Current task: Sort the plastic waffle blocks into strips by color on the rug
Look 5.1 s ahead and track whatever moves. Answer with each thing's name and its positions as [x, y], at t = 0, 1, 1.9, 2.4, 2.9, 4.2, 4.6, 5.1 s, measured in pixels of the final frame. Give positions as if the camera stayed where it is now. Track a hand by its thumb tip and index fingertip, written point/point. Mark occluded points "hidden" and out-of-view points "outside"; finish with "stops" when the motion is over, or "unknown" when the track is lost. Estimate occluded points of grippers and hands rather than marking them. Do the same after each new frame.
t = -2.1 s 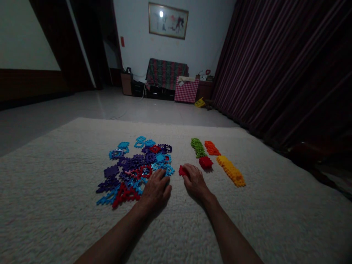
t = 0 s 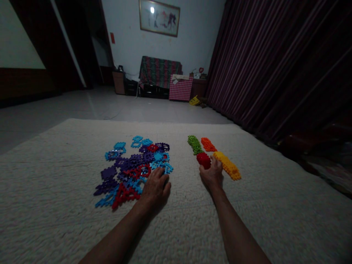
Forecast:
red square waffle block with cutouts: [153, 148] [153, 148] [153, 148] [166, 151] [168, 153] [179, 159] [188, 151] [181, 158]
red square waffle block: hidden hidden hidden [160, 153] [159, 155] [167, 157] [168, 161] [168, 161]
light blue square waffle block: [159, 156] [159, 156] [163, 157] [169, 154] [163, 163] hidden hidden hidden
left hand: [168, 182]/[170, 181] [152, 165]/[156, 160] [157, 159]/[161, 151] [157, 159]/[159, 155] [158, 157]/[158, 158] [163, 155]/[167, 152] stops
right hand: [203, 165]/[210, 156] [169, 158]/[166, 152] [165, 159]/[161, 152] [170, 155]/[167, 151] [170, 154]/[168, 153] [177, 162]/[175, 154] [184, 154]/[188, 143] [179, 159]/[180, 151]

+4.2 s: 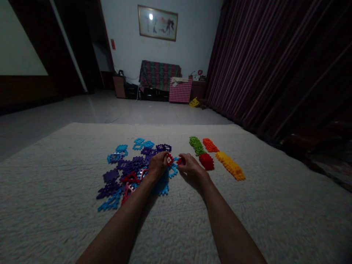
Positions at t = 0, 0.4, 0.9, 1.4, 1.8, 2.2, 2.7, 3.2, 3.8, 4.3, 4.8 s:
red square waffle block with cutouts: [181, 161] [191, 152] [183, 159] stops
right hand: [179, 163]/[177, 155] [186, 155]/[190, 144] [181, 160]/[182, 152] [190, 147]/[193, 140] [191, 149]/[199, 138] [192, 150]/[199, 138] [197, 154]/[201, 142] [195, 152]/[199, 143] [189, 141]/[191, 133] [186, 140]/[186, 141] [188, 142]/[189, 143]

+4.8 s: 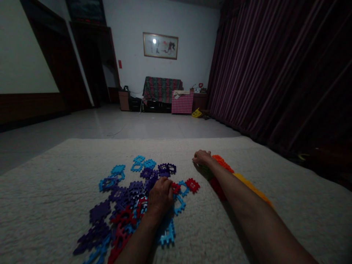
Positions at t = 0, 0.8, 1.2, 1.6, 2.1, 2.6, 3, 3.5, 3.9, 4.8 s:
red square waffle block with cutouts: [193, 186] [189, 185] [191, 187] [195, 190] [198, 203] [217, 189] [231, 195] [226, 194] [228, 198] [228, 198]
red square waffle block: [175, 188] [176, 189] [178, 190] [176, 191] [174, 187] [173, 187] [173, 186] [174, 185] [173, 185] [190, 189]
left hand: [169, 186]/[174, 184] [170, 183]/[174, 180] [177, 191]/[179, 189] [173, 201]/[177, 193] [175, 199]/[177, 192] [175, 198]/[178, 191] [176, 198]/[178, 192] [174, 197]/[178, 191] [166, 189]/[172, 181] [188, 192]/[190, 176]
right hand: [195, 159]/[195, 160] [190, 188]/[183, 177] [192, 192]/[188, 184] [198, 193]/[195, 182] [198, 210]/[194, 194] [211, 192]/[216, 178] [225, 195]/[235, 183] [223, 196]/[233, 183] [199, 203]/[192, 189] [192, 193]/[193, 182]

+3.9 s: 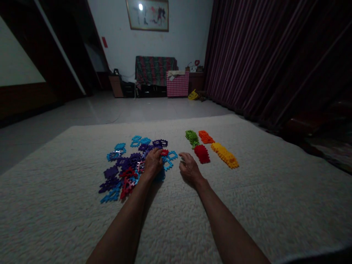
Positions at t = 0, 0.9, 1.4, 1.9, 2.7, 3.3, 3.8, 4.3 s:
red square waffle block: [164, 153] [176, 154] [182, 157] [204, 156] [204, 160] stops
red square frame waffle block: [140, 167] [140, 167] [140, 167] [140, 167] [140, 167] [144, 165] [143, 166] [152, 158]
left hand: [159, 157]/[164, 151] [174, 156]/[176, 145] [180, 162]/[184, 149] [173, 158]/[174, 145] [165, 156]/[169, 152] [142, 168]/[144, 163] [138, 164]/[141, 161] [148, 159]/[149, 159]
right hand: [183, 163]/[178, 154] [178, 157]/[180, 150] [178, 156]/[179, 153] [200, 156]/[207, 147] [183, 163]/[178, 154] [178, 155]/[175, 152] [166, 160]/[161, 157] [152, 168]/[150, 156]

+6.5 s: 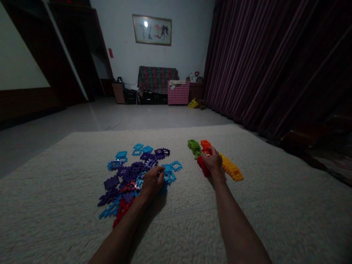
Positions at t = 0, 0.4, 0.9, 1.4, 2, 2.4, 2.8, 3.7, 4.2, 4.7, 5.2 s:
red square frame waffle block: [207, 153] [202, 154] [202, 156] [202, 157] stops
red triangular waffle block: [122, 211] [122, 211] [122, 211] [122, 211] [122, 211] [113, 220] [136, 184] [143, 176] [168, 171] [175, 168] [173, 170]
red triangular waffle block: [130, 188] [130, 188] [130, 188] [130, 188] [130, 188] [131, 181] [134, 178] [131, 169] [153, 165] [171, 164] [171, 160]
left hand: [161, 172]/[165, 171] [162, 172]/[166, 171] [162, 172]/[166, 171] [161, 171]/[166, 170] [129, 179]/[136, 174] [130, 185]/[135, 179] [134, 180]/[137, 175] [132, 171]/[131, 171] [156, 167]/[154, 168] [170, 164]/[169, 164] [168, 162]/[170, 160]
right hand: [204, 152]/[207, 148] [199, 155]/[202, 151] [200, 157]/[205, 151] [200, 156]/[205, 150] [146, 191]/[140, 189] [125, 214]/[121, 209] [129, 201]/[127, 201] [146, 173]/[146, 169] [166, 168]/[167, 167] [174, 165]/[175, 163] [173, 165]/[173, 162]

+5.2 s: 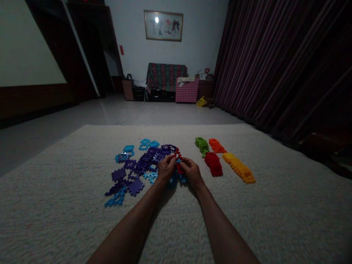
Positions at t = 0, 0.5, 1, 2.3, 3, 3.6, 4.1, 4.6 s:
red triangular waffle block: [180, 166] [182, 162] [183, 165] [179, 158] [183, 159] [183, 158] [220, 164] [219, 168]
red triangular waffle block: [178, 156] [178, 158] [175, 156] [169, 153] [175, 158] stops
left hand: [175, 158]/[177, 157] [181, 161]/[181, 161] [179, 159]/[177, 159] [175, 156]/[173, 158] [182, 161]/[179, 160] stops
right hand: [179, 162]/[180, 159] [182, 160]/[183, 158] [185, 160]/[183, 158] [184, 159]/[181, 158] [182, 159]/[182, 156] [183, 159]/[182, 156] [219, 161]/[219, 158] [218, 167]/[218, 164]

